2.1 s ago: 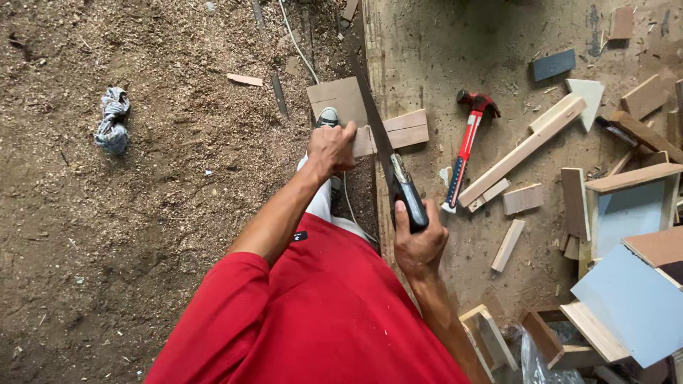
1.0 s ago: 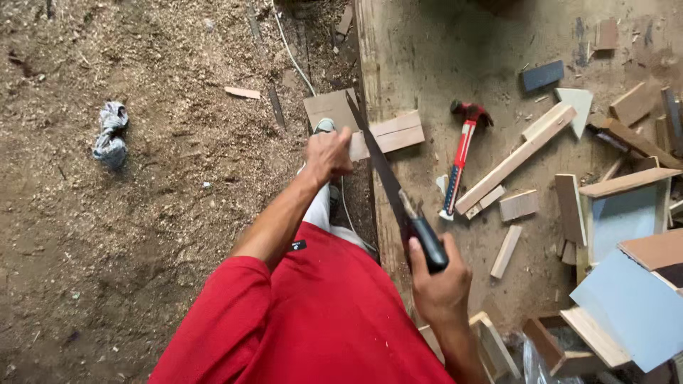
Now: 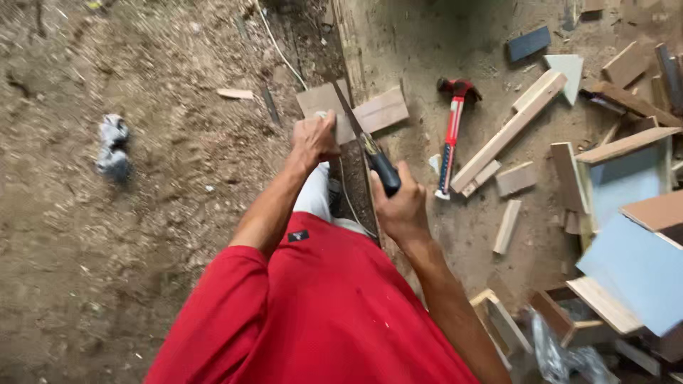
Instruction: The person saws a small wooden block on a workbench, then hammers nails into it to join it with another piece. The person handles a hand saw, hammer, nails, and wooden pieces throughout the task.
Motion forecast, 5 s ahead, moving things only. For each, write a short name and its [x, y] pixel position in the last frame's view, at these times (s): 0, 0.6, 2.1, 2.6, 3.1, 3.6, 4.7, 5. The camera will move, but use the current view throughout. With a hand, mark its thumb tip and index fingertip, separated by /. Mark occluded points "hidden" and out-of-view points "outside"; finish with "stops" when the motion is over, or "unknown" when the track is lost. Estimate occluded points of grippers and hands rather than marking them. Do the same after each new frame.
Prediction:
hand saw: [363, 137] [371, 160] [371, 159] [376, 154] [354, 143] [372, 164] [567, 272] [585, 261]
small flat wooden block: [352, 124] [356, 146] [352, 134] [359, 144] [346, 154] [328, 158] [504, 220] [536, 231]
left hand: [333, 145]/[326, 123] [339, 169]/[333, 139] [336, 158]/[329, 138] [339, 158]/[338, 142] [335, 165]/[338, 137] [317, 171]/[314, 150] [500, 238]/[508, 202] [521, 243]/[550, 219]
right hand: [379, 182]/[389, 184] [382, 195]/[395, 198] [386, 198]/[397, 198] [383, 184]/[398, 178] [373, 164]/[390, 163] [386, 197]/[398, 199] [543, 333]/[543, 338] [531, 303]/[533, 309]

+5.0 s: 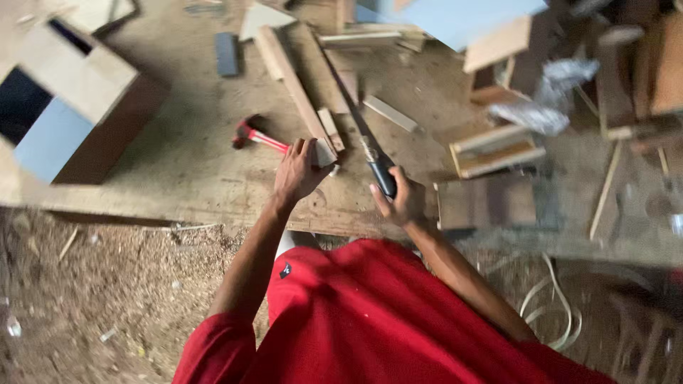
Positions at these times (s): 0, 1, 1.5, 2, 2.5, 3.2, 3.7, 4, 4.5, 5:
hand saw: [357, 117] [343, 112] [357, 120] [350, 116] [345, 107] [352, 103] [344, 81] stops
small flat wooden block: [323, 154] [329, 175] [335, 164] [316, 134] [305, 128] [278, 123] [344, 175] [359, 170] [342, 176] [339, 160]
wooden arrow sign with writing: [288, 77] [288, 77] [288, 77] [272, 61] [271, 59] [288, 75] [353, 107] [370, 104] [355, 111] [338, 135]
left hand: [333, 168]/[315, 140] [330, 189]/[331, 161] [342, 173]/[330, 144] [319, 118]/[295, 107] [309, 105]/[278, 94] [291, 113]/[299, 111] [357, 185]/[363, 168] [364, 179]/[363, 157] [353, 183]/[349, 171] [343, 186]/[346, 166]
right hand: [376, 186]/[388, 181] [429, 185]/[438, 179] [409, 174]/[417, 169] [374, 205]/[385, 184] [379, 202]/[390, 182] [374, 183]/[384, 171] [350, 142]/[354, 136] [363, 140]/[366, 133] [353, 148]/[359, 152] [372, 151]/[381, 148]

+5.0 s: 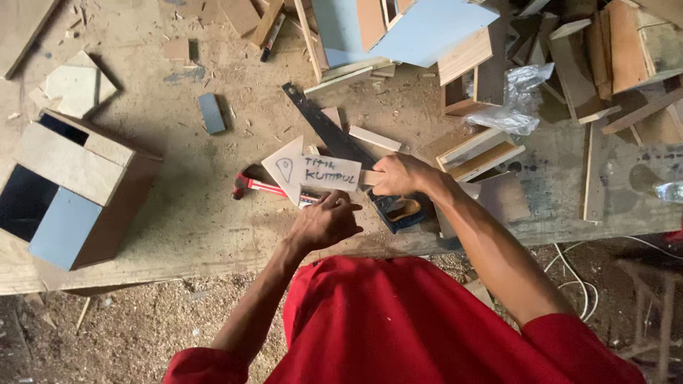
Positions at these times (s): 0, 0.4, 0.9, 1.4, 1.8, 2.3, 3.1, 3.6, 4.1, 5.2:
hand saw: [347, 149] [347, 149] [347, 149] [347, 149] [348, 153] [357, 133] [370, 147] stops
small flat wooden block: [350, 206] [346, 195] [311, 199] [329, 219] [342, 201] [341, 190] [339, 195] [376, 180] [379, 201] [398, 191]
wooden arrow sign with writing: [347, 175] [347, 159] [361, 147] [324, 171] [320, 171] [320, 171] [323, 171] [362, 153] [359, 174] [357, 178]
short wooden stick: [314, 151] [314, 151] [314, 151] [314, 151] [314, 151] [314, 151] [314, 151] [314, 151] [284, 166] [291, 161]
left hand: [358, 231]/[358, 210] [359, 204]/[345, 181] [325, 200]/[308, 187] [324, 192]/[332, 197] [333, 200]/[319, 192] [335, 184]/[322, 181] [337, 191]/[340, 187] [354, 193]/[341, 178] [315, 196]/[307, 170] [375, 220]/[380, 189]
right hand: [381, 190]/[389, 184] [381, 178]/[388, 174] [370, 171]/[380, 167] [361, 186]/[362, 182] [387, 229]/[398, 211] [406, 187]/[410, 179] [355, 199]/[353, 187] [372, 193]/[383, 180] [373, 211]/[390, 190] [397, 198]/[415, 171]

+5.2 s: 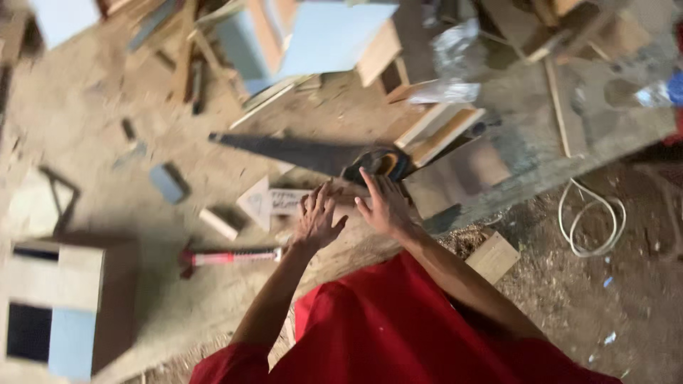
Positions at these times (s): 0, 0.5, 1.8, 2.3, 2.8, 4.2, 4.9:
small flat wooden block: [347, 196] [343, 191] [343, 191] [343, 191] [343, 191] [343, 191] [338, 182]
wooden arrow sign with writing: [299, 202] [328, 180] stops
clear plastic bag of nails: [450, 66] [448, 70] [381, 193] [358, 209] [358, 224] [340, 232] [234, 139]
left hand: [345, 220]/[339, 188] [451, 123]/[455, 93] [377, 228]/[362, 211] [353, 255]/[337, 221] [358, 262]/[332, 233] [324, 250]/[307, 229] [205, 179]/[191, 152]
right hand: [355, 196]/[362, 164] [466, 84]/[489, 56] [405, 164]/[397, 149] [381, 204]/[366, 179] [353, 222]/[351, 219] [338, 239]/[334, 232] [350, 179]/[345, 176]

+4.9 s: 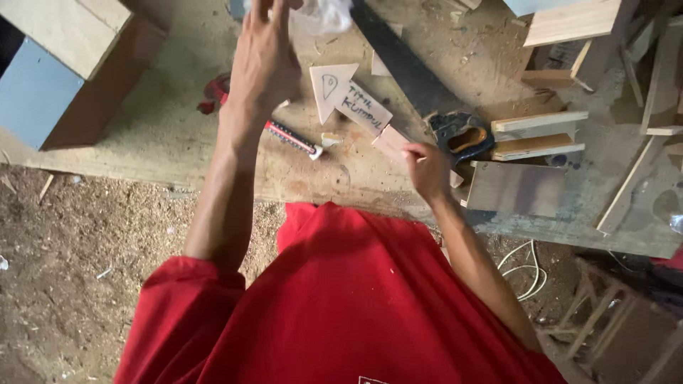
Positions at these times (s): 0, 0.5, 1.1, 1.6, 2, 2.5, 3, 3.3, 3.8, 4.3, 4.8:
red claw hammer: [267, 125] [267, 125] [267, 125] [267, 125] [267, 125] [267, 125] [267, 125] [242, 124] [250, 115] [429, 138] [428, 155]
small flat wooden block: [395, 144] [396, 146] [391, 159] [384, 154] [382, 152] [379, 172] [396, 160] stops
wooden arrow sign with writing: [374, 118] [366, 126] [361, 149] [359, 150] [353, 142] stops
clear plastic bag of nails: [315, 15] [283, 9] stops
left hand: [282, 46]/outside [380, 155]/[396, 116] [374, 168]/[386, 137] [379, 165]/[379, 135] [378, 164]/[388, 149] [384, 162]/[385, 158] [379, 159]/[377, 155] [379, 156]/[378, 151] [374, 158]/[373, 152] [375, 143]/[376, 137] [369, 135]/[370, 134]
right hand: [408, 149]/[405, 143] [412, 139]/[412, 130] [409, 159]/[405, 148] [390, 158]/[390, 153] [388, 156]/[394, 140] [382, 159]/[392, 133] [349, 144]/[349, 134] [265, 159]/[265, 134] [269, 142]/[280, 132] [413, 170]/[423, 164] [402, 170]/[417, 179]

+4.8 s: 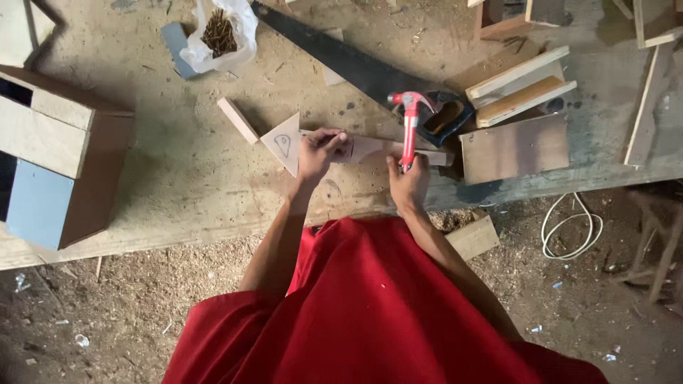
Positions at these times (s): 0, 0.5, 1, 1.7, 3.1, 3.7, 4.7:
red claw hammer: [410, 133] [405, 133] [410, 131] [413, 135] [385, 183] [397, 167] [388, 132]
left hand: [343, 133]/[344, 131] [351, 144]/[353, 135] [352, 148]/[353, 141] [355, 150]/[355, 143] [353, 151]/[354, 146] [359, 156]/[355, 151] [345, 116]/[356, 119]
right hand: [389, 156]/[407, 161] [385, 157]/[401, 159] [387, 155]/[403, 156] [394, 155]/[403, 160] [393, 201]/[400, 194] [390, 184]/[401, 188] [372, 158]/[386, 158]

